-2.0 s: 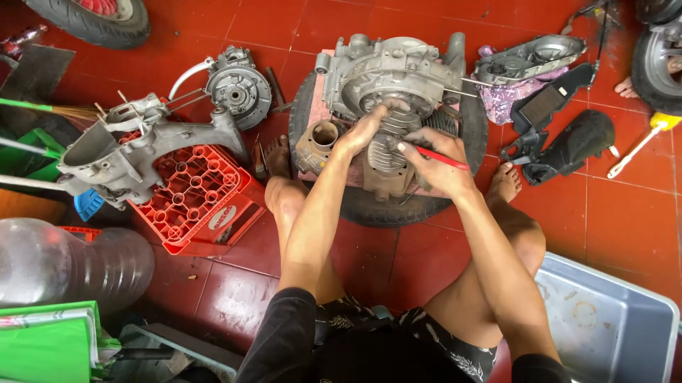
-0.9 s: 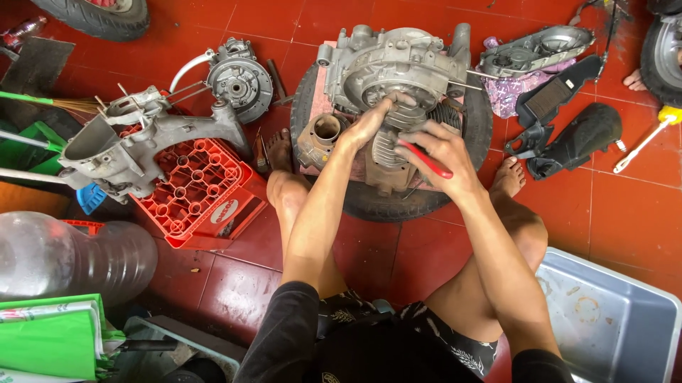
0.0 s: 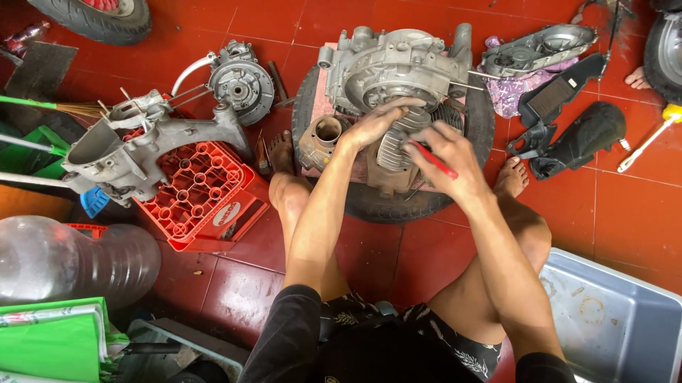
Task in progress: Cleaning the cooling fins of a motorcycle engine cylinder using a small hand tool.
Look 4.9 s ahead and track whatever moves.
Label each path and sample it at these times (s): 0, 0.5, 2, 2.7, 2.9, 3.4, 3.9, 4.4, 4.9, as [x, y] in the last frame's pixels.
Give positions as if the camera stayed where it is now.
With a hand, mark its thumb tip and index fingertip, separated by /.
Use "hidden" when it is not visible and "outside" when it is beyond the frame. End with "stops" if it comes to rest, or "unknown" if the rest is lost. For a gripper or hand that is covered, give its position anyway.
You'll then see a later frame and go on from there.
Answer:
red-handled scraper: [428, 156] [440, 143] [428, 145] [430, 153] [421, 160] [423, 164] [425, 165] [428, 160] [430, 163]
right hand: [410, 150]/[412, 141] [419, 144]/[427, 132] [410, 144]/[411, 135] [412, 152]/[417, 141] [404, 156]/[406, 144] [404, 157]/[404, 145] [407, 158]/[408, 144] [410, 156]/[413, 144] [415, 154]/[417, 144]

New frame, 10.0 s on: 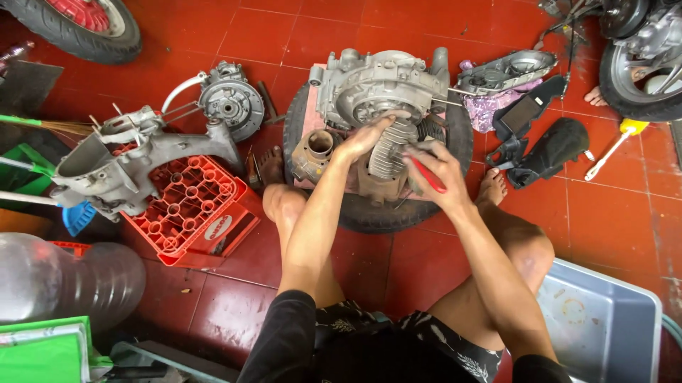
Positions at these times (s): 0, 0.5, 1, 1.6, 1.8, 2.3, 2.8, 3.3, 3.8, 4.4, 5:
red-handled scraper: [423, 171] [428, 168] [425, 176] [424, 171] [431, 162] [423, 164] [422, 161] [422, 165] [427, 167] [445, 153] [453, 143]
left hand: [397, 114]/[413, 112] [399, 117]/[414, 112] [395, 115]/[412, 110] [404, 114]/[408, 110] [400, 114]/[409, 110] [402, 113]/[410, 108] [398, 116]/[412, 109] [405, 114]/[410, 107] [400, 115]/[414, 110] [402, 112]/[410, 107] [399, 111]/[393, 117]
right hand: [405, 164]/[405, 149] [407, 160]/[408, 148] [403, 167]/[401, 155] [403, 161]/[402, 150] [409, 157]/[409, 148] [405, 157]/[406, 147] [407, 157]/[408, 147] [403, 159]/[403, 148] [410, 159]/[408, 148] [428, 153]/[428, 144] [439, 142]/[439, 131]

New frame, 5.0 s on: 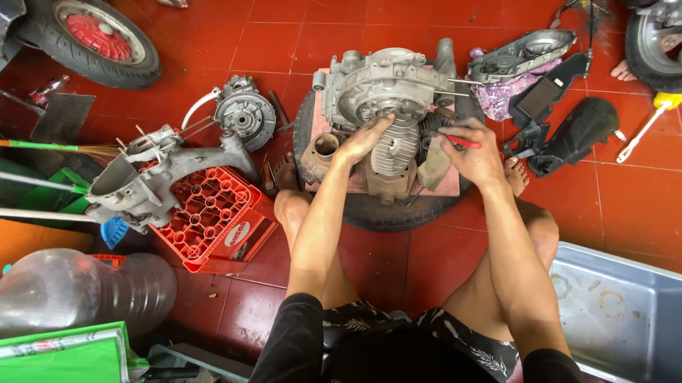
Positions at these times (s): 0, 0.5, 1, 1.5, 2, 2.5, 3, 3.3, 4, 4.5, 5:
finned silver cylinder head: [395, 145] [386, 138] [384, 137] [383, 136] [392, 121] [401, 125] [420, 114] [416, 112] [416, 113] [445, 127] [437, 116]
red-handled scraper: [454, 139] [455, 134] [439, 145] [446, 143] [453, 146] [454, 154] [473, 142] [467, 141] [477, 145] [486, 149] [492, 154]
left hand: [396, 113]/[393, 119] [377, 107]/[367, 117] [389, 120]/[366, 113] [392, 119]/[369, 115] [375, 118]/[366, 95] [379, 95]/[369, 101] [400, 115]/[388, 95] [385, 112]/[383, 91] [372, 113]/[381, 97] [428, 151]/[421, 102] [398, 125]/[404, 108]
right hand: [439, 140]/[439, 129] [425, 142]/[435, 127] [414, 143]/[418, 141] [432, 139]/[435, 136] [436, 130]/[444, 104] [427, 131]/[425, 144] [470, 107]/[460, 106] [457, 110]/[451, 96] [466, 116]/[458, 110] [472, 127]/[451, 126] [483, 121]/[463, 113]

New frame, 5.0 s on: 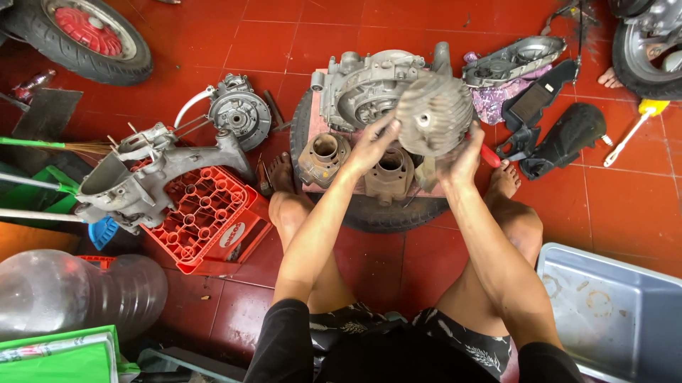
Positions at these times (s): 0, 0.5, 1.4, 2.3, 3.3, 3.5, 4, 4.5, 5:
finned silver cylinder head: [434, 115] [400, 118] [393, 147] stops
red-handled scraper: [487, 154] [442, 151] [462, 139] [457, 154] [449, 152] [453, 149] [460, 143] [448, 142] [449, 142]
left hand: [396, 123]/[401, 107] [375, 102]/[372, 101] [396, 160]/[396, 126] [402, 154]/[402, 122] stops
right hand: [479, 121]/[458, 113] [431, 135]/[430, 139] [455, 122]/[435, 126] [432, 150]/[431, 140] [429, 144]/[429, 138] [432, 141]/[430, 136] [440, 136]/[438, 129] [424, 140]/[428, 137] [429, 145]/[425, 139]

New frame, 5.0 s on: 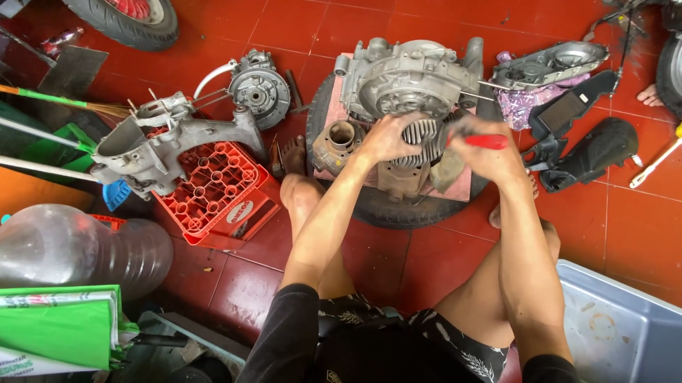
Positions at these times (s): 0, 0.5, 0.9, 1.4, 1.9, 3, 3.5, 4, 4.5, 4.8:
red-handled scraper: [476, 140] [470, 143] [476, 144] [466, 147] [472, 145] [483, 145] [452, 167] [457, 164] [481, 149] [484, 147]
right hand: [455, 141]/[452, 135] [448, 143]/[451, 139] [456, 142]/[456, 136] [447, 145]/[451, 146] [451, 144]/[453, 142] [456, 151]/[454, 146] [433, 165]/[440, 156] [435, 157]/[440, 145] [462, 134]/[459, 130] [467, 136]/[462, 137]

